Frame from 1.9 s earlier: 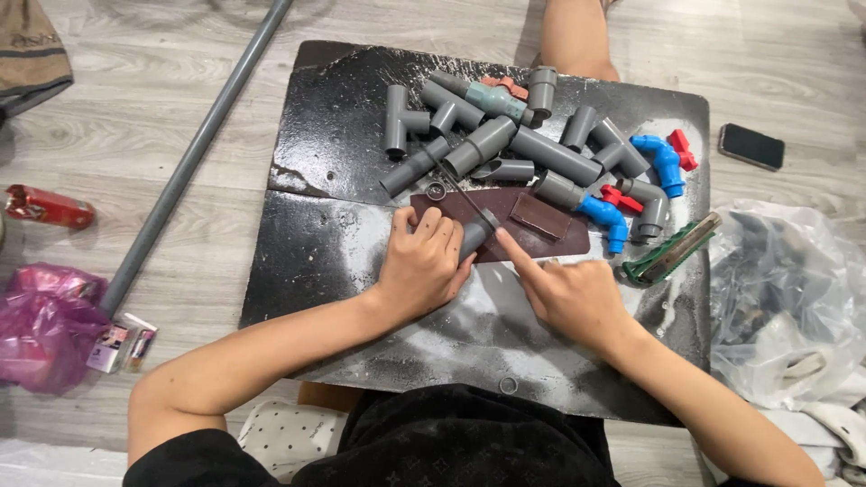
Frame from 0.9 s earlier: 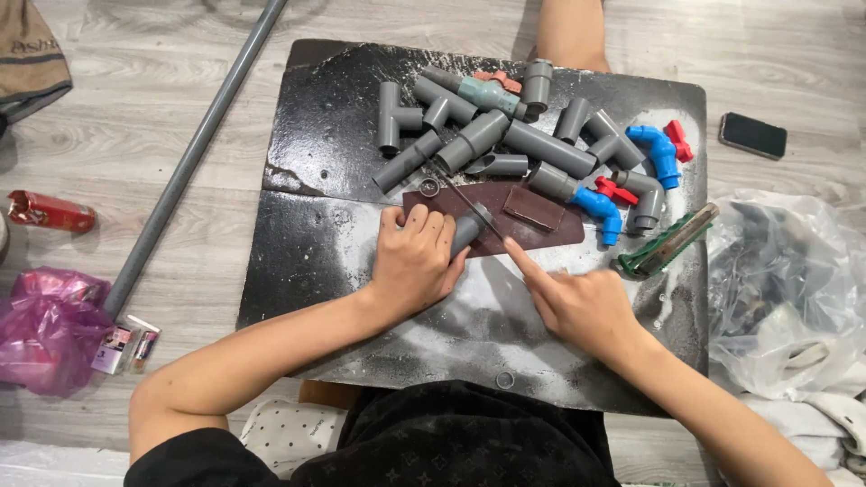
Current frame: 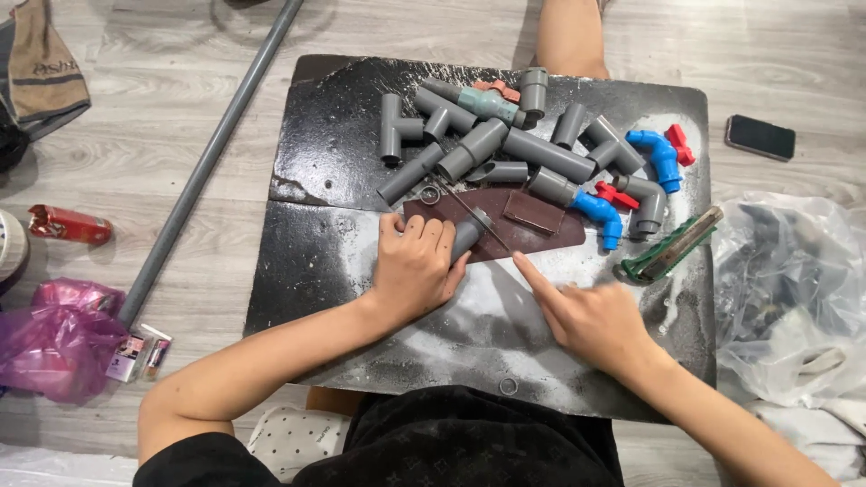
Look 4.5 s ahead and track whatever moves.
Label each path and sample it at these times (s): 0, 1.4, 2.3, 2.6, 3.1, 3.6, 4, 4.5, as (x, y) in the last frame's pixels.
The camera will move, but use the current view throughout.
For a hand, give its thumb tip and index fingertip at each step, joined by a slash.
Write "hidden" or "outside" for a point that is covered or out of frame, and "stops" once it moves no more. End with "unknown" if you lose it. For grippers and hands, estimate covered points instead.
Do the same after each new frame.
short gray PVC pipe piece: (464, 237) (448, 210) (427, 197) stops
thin hacksaw blade: (486, 226) (470, 200) (468, 205) (467, 203) (468, 204) (465, 201) (467, 206) (470, 206)
left hand: (465, 250)/(448, 221) (449, 223)/(426, 200) (430, 208)/(410, 184) (430, 205)/(409, 181) (430, 204)/(410, 181) (427, 207)/(407, 184) stops
right hand: (544, 293)/(512, 259) (537, 267)/(499, 231) (529, 272)/(497, 237) (528, 270)/(497, 234) (526, 274)/(498, 235) (529, 276)/(497, 231) stops

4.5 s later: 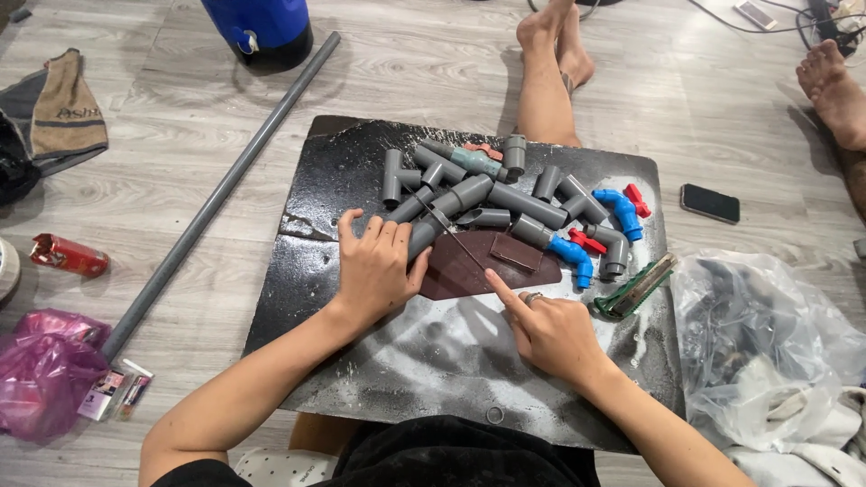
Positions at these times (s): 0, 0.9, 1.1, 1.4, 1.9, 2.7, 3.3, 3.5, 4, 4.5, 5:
short gray PVC pipe piece: (421, 235) (423, 236) (424, 235) (426, 236) (440, 249) (438, 247) (427, 234) (428, 236) (430, 236) (427, 231) (419, 231)
left hand: (426, 245)/(405, 229) (430, 246)/(410, 231) (432, 246)/(412, 230) (435, 248)/(413, 229) (446, 264)/(429, 239) (443, 260)/(429, 235) (433, 247)/(416, 223) (434, 247)/(417, 224) (435, 249)/(418, 223) (433, 244)/(417, 221) (427, 244)/(407, 226)

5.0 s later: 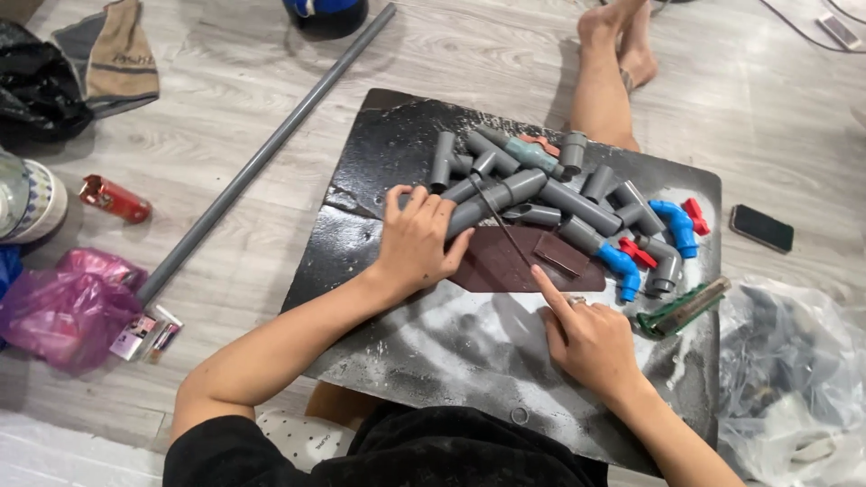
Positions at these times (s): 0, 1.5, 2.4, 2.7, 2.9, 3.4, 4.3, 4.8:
short gray PVC pipe piece: (465, 214) (468, 215) (469, 217) (469, 221) (468, 220) (471, 226) (481, 243) (486, 237)
left hand: (472, 228)/(454, 207) (474, 229)/(454, 206) (476, 231)/(458, 210) (475, 235)/(458, 212) (474, 235)/(457, 212) (477, 238)/(457, 215) (488, 253)/(467, 228) (494, 250)/(470, 228)

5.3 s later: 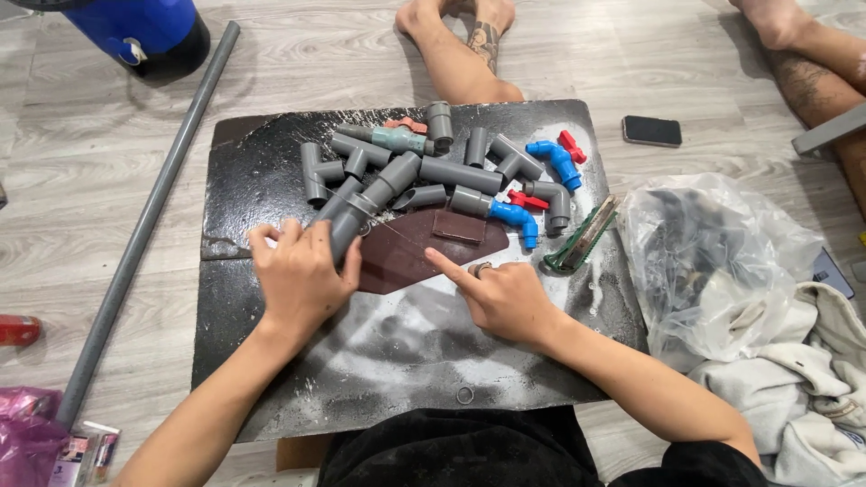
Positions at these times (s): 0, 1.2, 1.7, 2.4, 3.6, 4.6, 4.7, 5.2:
short gray PVC pipe piece: (345, 227) (364, 241) (336, 225) (369, 239) (358, 228) stops
left hand: (353, 239)/(327, 227) (372, 250)/(348, 236) (348, 235)/(321, 227) (373, 251)/(352, 235) (370, 237)/(345, 224) stops

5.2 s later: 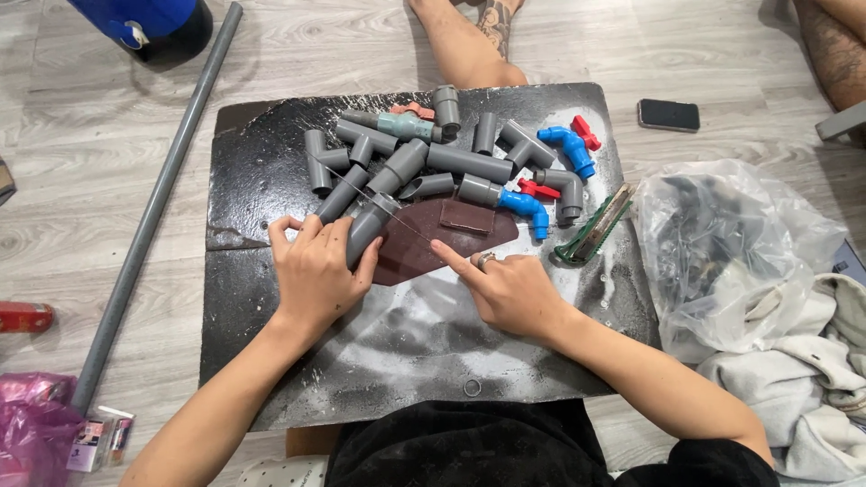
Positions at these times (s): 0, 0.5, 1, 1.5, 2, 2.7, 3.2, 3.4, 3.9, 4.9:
left hand: (377, 236)/(351, 220) (380, 235)/(354, 217) (379, 235)/(354, 215) (378, 235)/(352, 215) (377, 235)/(352, 216) (384, 235)/(358, 218) (387, 240)/(358, 216) (370, 229)/(338, 211) (389, 246)/(362, 226) (360, 233)/(330, 222)

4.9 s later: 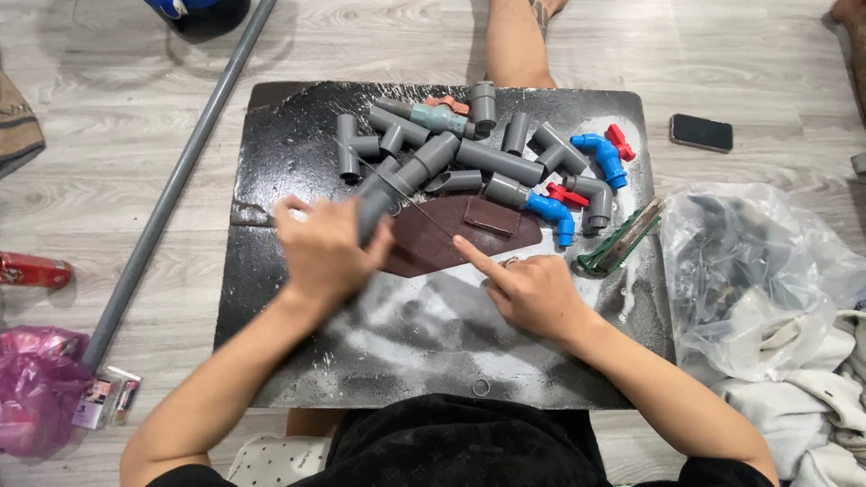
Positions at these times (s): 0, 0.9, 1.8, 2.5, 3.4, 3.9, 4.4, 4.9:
short gray PVC pipe piece: (374, 207) (384, 210) (361, 196) (360, 193) (399, 223) (366, 197) (394, 215) (370, 197)
left hand: (383, 218)/(354, 204) (393, 220)/(365, 203) (378, 206)/(346, 193) (378, 204)/(347, 194) (408, 233)/(383, 212) (378, 206)/(353, 189) (402, 224)/(375, 204) (383, 208)/(354, 192)

